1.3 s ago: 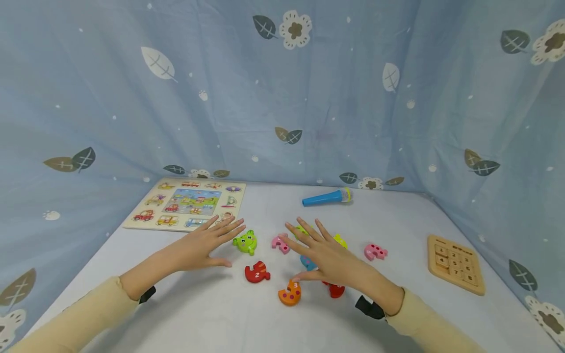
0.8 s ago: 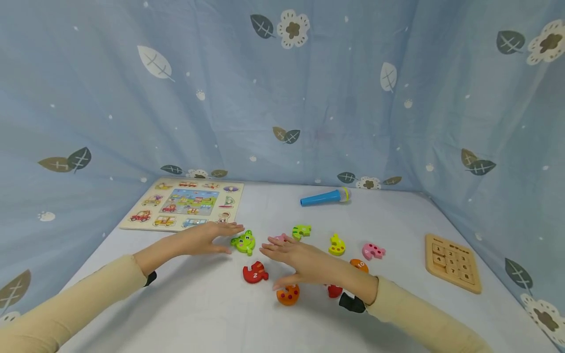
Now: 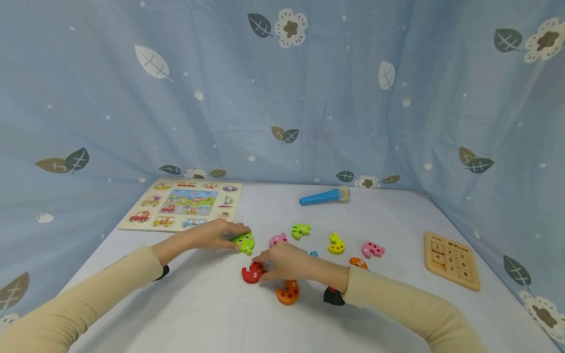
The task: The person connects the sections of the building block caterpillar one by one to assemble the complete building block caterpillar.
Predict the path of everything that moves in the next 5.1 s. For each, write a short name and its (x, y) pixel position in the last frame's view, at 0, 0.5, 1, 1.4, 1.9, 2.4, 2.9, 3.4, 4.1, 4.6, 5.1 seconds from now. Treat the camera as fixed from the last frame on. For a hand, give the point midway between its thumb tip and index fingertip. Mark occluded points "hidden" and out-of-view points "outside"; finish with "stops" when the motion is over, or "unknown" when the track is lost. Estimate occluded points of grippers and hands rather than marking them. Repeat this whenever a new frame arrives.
red caterpillar block number 2: (253, 274) (256, 275) (258, 263) (253, 262) (253, 261) (253, 262) (251, 264) (246, 267) stops
right hand: (252, 277) (254, 276) (258, 265) (252, 263) (252, 260) (251, 265) (249, 265) (248, 269) (264, 265) (283, 274) (297, 294)

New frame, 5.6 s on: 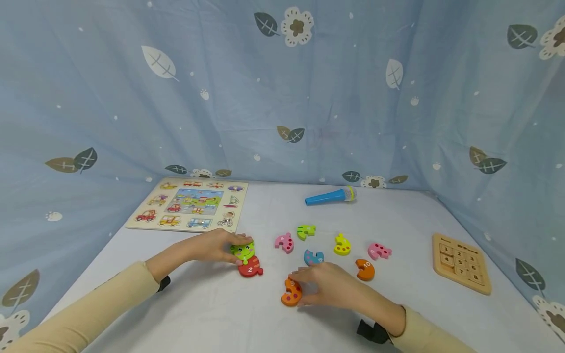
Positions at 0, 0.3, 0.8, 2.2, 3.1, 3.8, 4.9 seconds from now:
orange dotted caterpillar block: (291, 294) (290, 293) (289, 291) (266, 268) stops
right hand: (291, 296) (287, 296) (284, 294) (261, 271) (261, 273) (266, 275) (293, 252)

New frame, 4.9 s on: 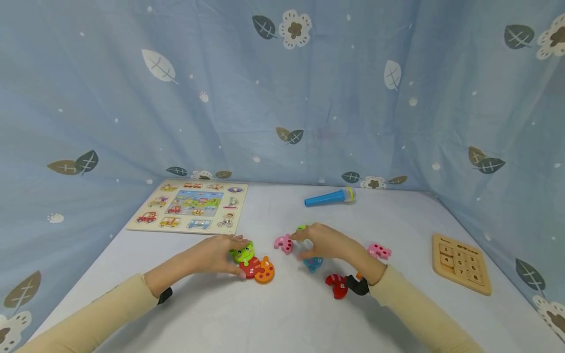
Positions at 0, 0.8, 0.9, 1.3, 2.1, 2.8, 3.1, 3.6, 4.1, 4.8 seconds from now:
pink dotted caterpillar block: (283, 243) (284, 243) (284, 244) (284, 245) (275, 254) (269, 257) stops
right hand: (292, 253) (284, 249) (283, 250) (282, 251) (273, 259) (266, 261) (266, 263) (265, 265) (266, 264) (293, 248)

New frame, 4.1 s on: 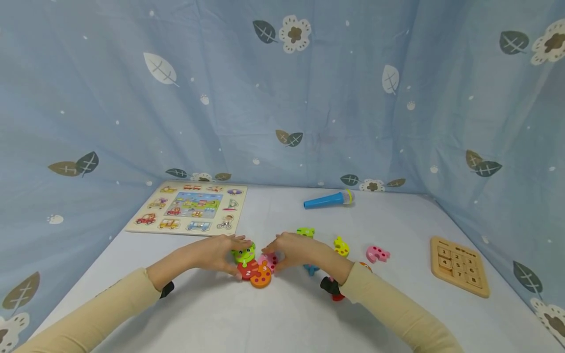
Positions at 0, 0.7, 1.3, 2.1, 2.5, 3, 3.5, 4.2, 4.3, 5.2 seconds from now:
right hand: (265, 265) (292, 250) (313, 246) (314, 235) (310, 238) (313, 243) (311, 245) (301, 243) (301, 244) (296, 244)

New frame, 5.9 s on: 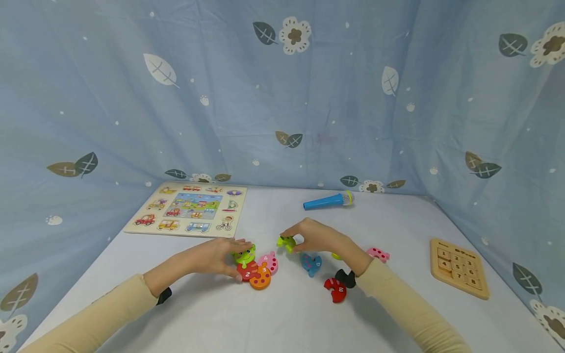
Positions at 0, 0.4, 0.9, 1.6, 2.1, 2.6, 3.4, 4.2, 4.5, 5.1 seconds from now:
green striped caterpillar block: (286, 243) (280, 246) (275, 251) (275, 253) (275, 253) (276, 254) (276, 254) hidden hidden (277, 253)
right hand: (285, 247) (278, 251) (273, 255) (272, 258) (273, 258) (289, 256) (321, 270) (317, 266) (313, 262) (306, 261)

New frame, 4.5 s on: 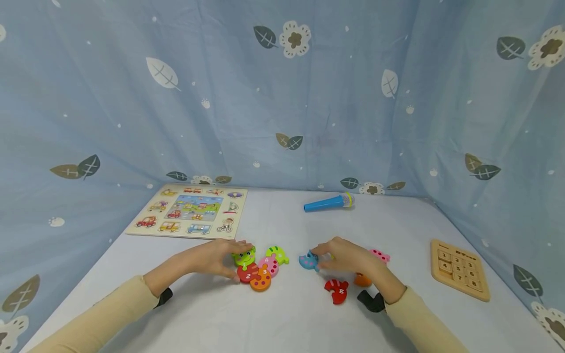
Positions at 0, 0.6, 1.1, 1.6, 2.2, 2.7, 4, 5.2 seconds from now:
blue caterpillar block: (309, 261) (306, 259) (306, 259) (303, 259) (294, 257) stops
right hand: (313, 264) (306, 262) (302, 263) (297, 262) (289, 259) (287, 260) (287, 263) (330, 254)

